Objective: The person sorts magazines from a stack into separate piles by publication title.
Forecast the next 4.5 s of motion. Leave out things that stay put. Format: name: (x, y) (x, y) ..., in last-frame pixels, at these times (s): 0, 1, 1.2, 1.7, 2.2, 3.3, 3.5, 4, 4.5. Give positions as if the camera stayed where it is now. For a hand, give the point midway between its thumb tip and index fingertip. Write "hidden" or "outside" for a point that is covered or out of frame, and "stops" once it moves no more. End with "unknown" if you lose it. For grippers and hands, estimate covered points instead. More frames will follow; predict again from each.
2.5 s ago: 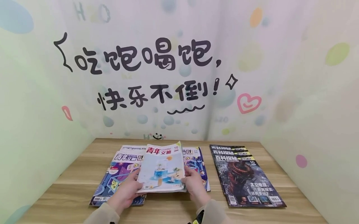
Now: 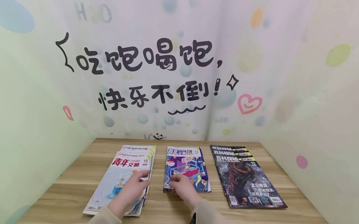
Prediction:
left hand: (150, 175) (169, 171) (169, 172) (166, 178) stops
right hand: (168, 180) (202, 170) (204, 172) (204, 175) stops

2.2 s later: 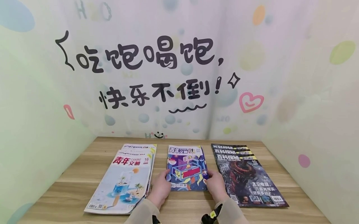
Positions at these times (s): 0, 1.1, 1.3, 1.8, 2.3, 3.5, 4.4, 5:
purple illustrated magazine: (187, 167) (187, 166) (186, 165) (186, 164) (186, 166) (186, 169) (178, 166) (146, 172)
left hand: (167, 177) (168, 175) (168, 175) (167, 175) (167, 175) (165, 174) (155, 172) (121, 180)
right hand: (206, 175) (206, 175) (206, 173) (206, 174) (206, 175) (205, 176) (197, 173) (167, 179)

